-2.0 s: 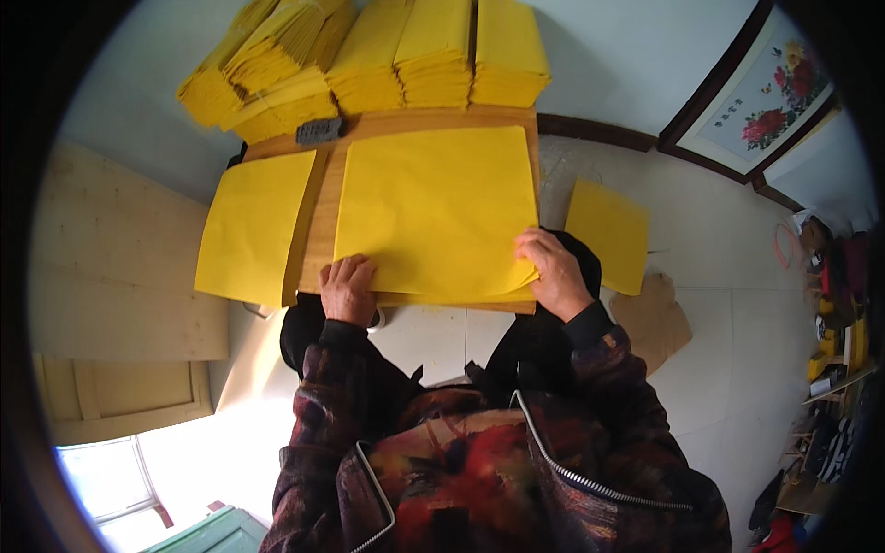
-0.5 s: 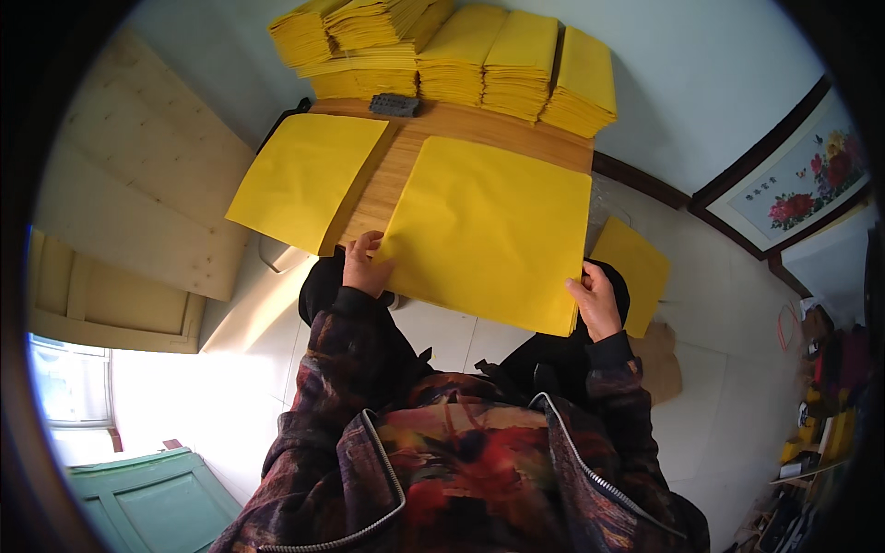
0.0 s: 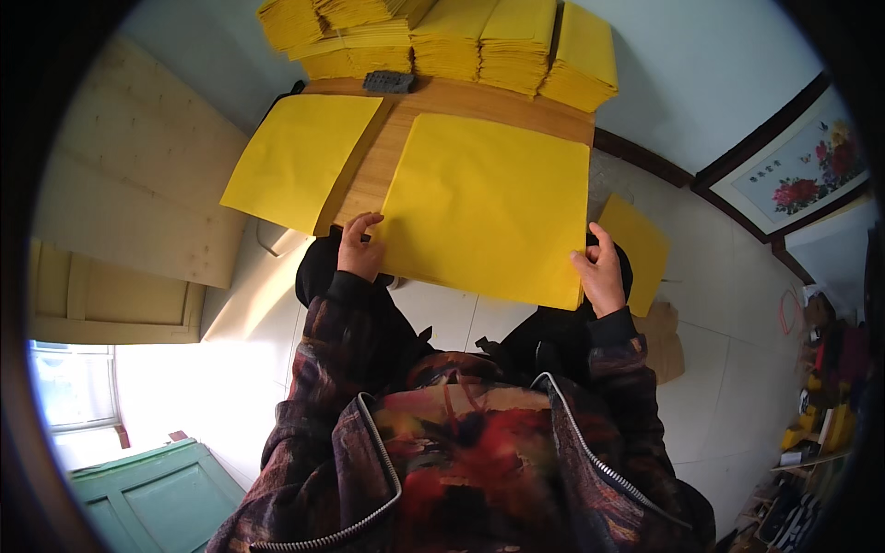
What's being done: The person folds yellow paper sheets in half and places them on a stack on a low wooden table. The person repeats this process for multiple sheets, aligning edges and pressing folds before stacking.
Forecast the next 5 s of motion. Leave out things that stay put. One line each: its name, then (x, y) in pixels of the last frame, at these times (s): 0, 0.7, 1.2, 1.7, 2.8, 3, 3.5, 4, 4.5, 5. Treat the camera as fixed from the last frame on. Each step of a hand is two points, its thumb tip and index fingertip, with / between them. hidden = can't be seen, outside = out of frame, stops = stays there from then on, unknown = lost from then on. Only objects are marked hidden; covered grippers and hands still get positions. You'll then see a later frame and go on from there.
sheaf of yellow paper sheets: (487, 205) (485, 202) (490, 154) (487, 116) (491, 88) (473, 112) (481, 123) (491, 205) (481, 225) (485, 222)
left hand: (382, 241)/(380, 216) (401, 191)/(387, 182) (399, 163)/(404, 150) (407, 170)/(406, 154) (391, 136)/(393, 129) (399, 141)/(399, 136) (395, 147)/(395, 139) (413, 175)/(420, 167) (405, 191)/(402, 173) (366, 262)/(359, 247)
right hand: (574, 254)/(589, 227) (564, 208)/(567, 195) (579, 169)/(582, 160) (568, 173)/(572, 162) (581, 165)/(581, 159) (575, 169)/(577, 158) (579, 164)/(578, 153) (576, 194)/(569, 184) (566, 223)/(565, 218) (583, 240)/(596, 221)

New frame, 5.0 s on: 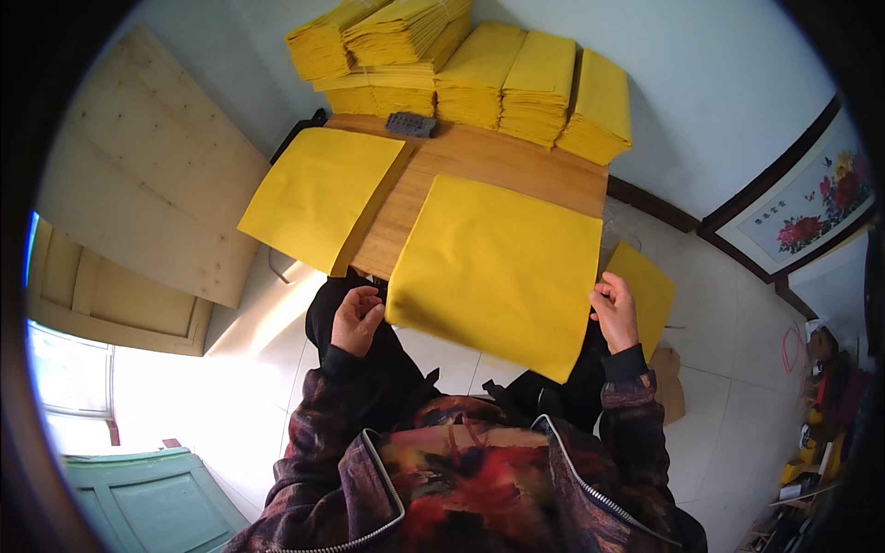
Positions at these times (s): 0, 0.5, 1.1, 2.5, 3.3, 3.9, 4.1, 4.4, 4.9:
sheaf of yellow paper sheets: (498, 271) (502, 266) (498, 243) (503, 242) (496, 243) (498, 235) (499, 238) (501, 235) (492, 246)
left hand: (380, 304)/(374, 288) (396, 286)/(397, 280) (388, 250)/(378, 228) (407, 245)/(393, 218) (383, 267)/(372, 246) (454, 305)/(462, 294) (452, 300)/(456, 295) (470, 305)/(469, 282) (479, 313)/(466, 289)
right hand: (591, 292)/(604, 273) (574, 336)/(592, 299) (586, 294)/(596, 275) (568, 297)/(587, 273) (585, 311)/(596, 286) (517, 323)/(514, 310) (519, 316)/(516, 312) (521, 302)/(521, 301) (492, 318)/(500, 292)

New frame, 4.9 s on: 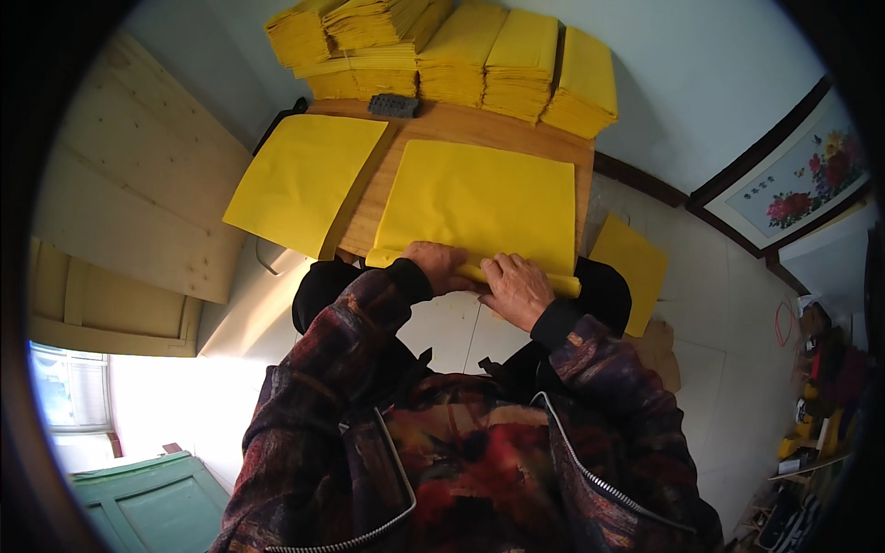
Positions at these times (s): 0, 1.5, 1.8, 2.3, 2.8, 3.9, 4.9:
sheaf of yellow paper sheets: (480, 221) (479, 225) (479, 222) (479, 230) (477, 240) (469, 253) (465, 270)
left hand: (470, 290)/(455, 266) (467, 286)/(455, 256) (455, 283)/(454, 255) (448, 275)/(452, 253) (448, 269)/(451, 254) (447, 285)/(452, 264) (451, 278)/(465, 254)
right hand: (484, 293)/(490, 267) (481, 284)/(489, 266) (481, 284)/(488, 264) (489, 281)/(484, 265) (485, 286)/(486, 270) (488, 282)/(490, 262) (477, 292)/(468, 258)

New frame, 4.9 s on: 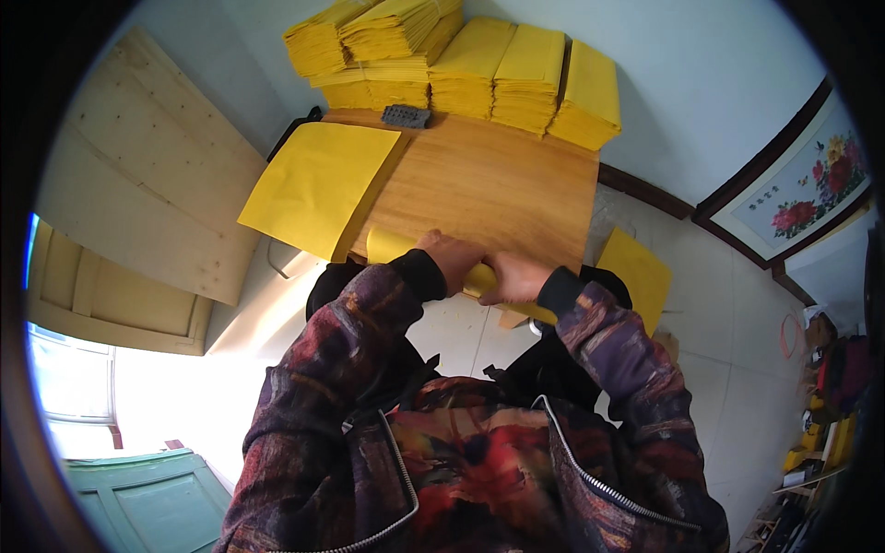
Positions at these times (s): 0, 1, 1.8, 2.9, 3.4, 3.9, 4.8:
sheaf of yellow paper sheets: (473, 276) (498, 189) (505, 193) (502, 197) (479, 189) (500, 210) (511, 196)
left hand: (459, 284)/(473, 261) (515, 229)/(515, 196) (518, 246)/(520, 219) (478, 275)/(487, 230) (485, 231)/(484, 201) (505, 265)/(519, 222) (510, 250)/(517, 207)
right hand: (484, 298)/(476, 265) (480, 236)/(478, 208) (492, 248)/(494, 215) (558, 217)/(560, 199) (473, 269)/(478, 251) (482, 247)/(477, 205) (492, 229)/(488, 194)

